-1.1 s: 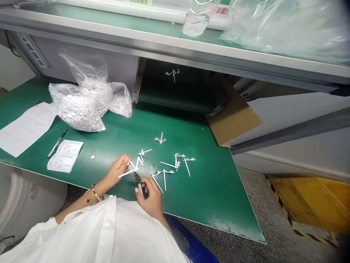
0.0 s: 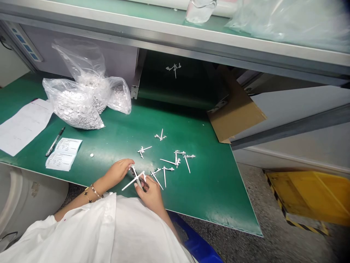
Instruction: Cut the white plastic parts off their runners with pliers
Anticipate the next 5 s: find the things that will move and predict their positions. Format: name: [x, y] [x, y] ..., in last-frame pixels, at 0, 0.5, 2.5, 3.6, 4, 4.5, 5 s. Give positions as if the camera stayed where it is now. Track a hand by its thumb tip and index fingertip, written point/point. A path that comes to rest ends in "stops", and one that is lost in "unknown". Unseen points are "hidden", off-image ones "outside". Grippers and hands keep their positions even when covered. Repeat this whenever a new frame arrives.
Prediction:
cutting pliers with pale handles: [139, 181] [142, 173] hidden hidden hidden hidden [191, 179]
white plastic runner: [135, 179] [121, 186] stops
left hand: [130, 166]/[135, 166] [117, 152]/[118, 159] unknown
right hand: [137, 184]/[135, 178] [142, 177]/[145, 168] unknown

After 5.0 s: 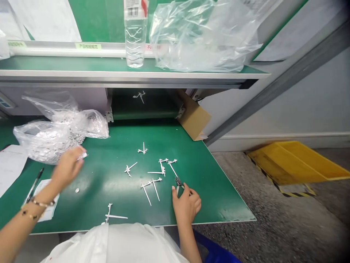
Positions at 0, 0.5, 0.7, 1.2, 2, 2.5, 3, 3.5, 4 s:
white plastic runner: [113, 216] [121, 204] [131, 191] hidden hidden hidden hidden hidden hidden
bunch of white plastic runners: [156, 172] [154, 173] [148, 176] [145, 171] [150, 170] [150, 171] [148, 178] [142, 179] [83, 191]
left hand: [81, 164]/[85, 150] [114, 205]/[122, 195] [125, 192]/[124, 174] [138, 170]/[140, 147] [146, 175]/[152, 159] [150, 177]/[153, 159] [141, 171]/[147, 169] [137, 175]/[141, 170] [71, 191]/[79, 183]
right hand: [175, 187]/[185, 185] [162, 164]/[164, 157] [153, 169]/[152, 163] [142, 190]/[148, 169] [144, 183]/[151, 167] [149, 181]/[151, 169] [144, 183]/[146, 170] [140, 182]/[141, 169] [77, 199]/[82, 179]

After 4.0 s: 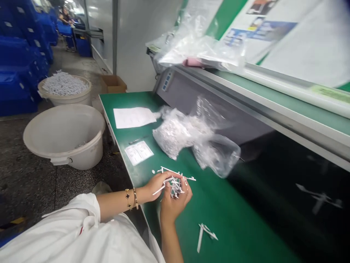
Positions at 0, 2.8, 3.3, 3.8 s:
bunch of white plastic runners: [174, 184] [82, 134] stops
left hand: [172, 175]/[181, 177] [76, 144]/[77, 145] [76, 143]/[78, 146] [88, 137]/[91, 140]

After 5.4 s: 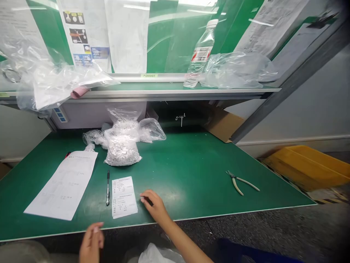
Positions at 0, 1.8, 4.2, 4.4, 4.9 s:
left hand: [96, 228]/[102, 224] [235, 217]/[247, 221] [199, 209]/[199, 203] stops
right hand: [144, 198]/[139, 196] [213, 173]/[213, 170] [214, 211]/[219, 207] [218, 221]/[228, 214] [219, 225]/[229, 214]

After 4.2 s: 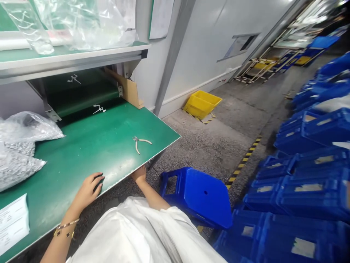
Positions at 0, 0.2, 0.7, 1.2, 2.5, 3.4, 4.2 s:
cutting pliers with pale handles: [139, 142] [139, 142] [139, 142] [139, 142] [139, 142] [118, 123] [105, 124]
left hand: [101, 184]/[104, 178] [101, 184]/[104, 178] [100, 183]/[104, 177] [100, 182]/[104, 177] [100, 184]/[106, 178] [94, 142]/[99, 143] [97, 139]/[99, 141]
right hand: [130, 171]/[135, 165] [134, 176]/[140, 167] [135, 178]/[141, 166] [136, 183]/[143, 172] unknown

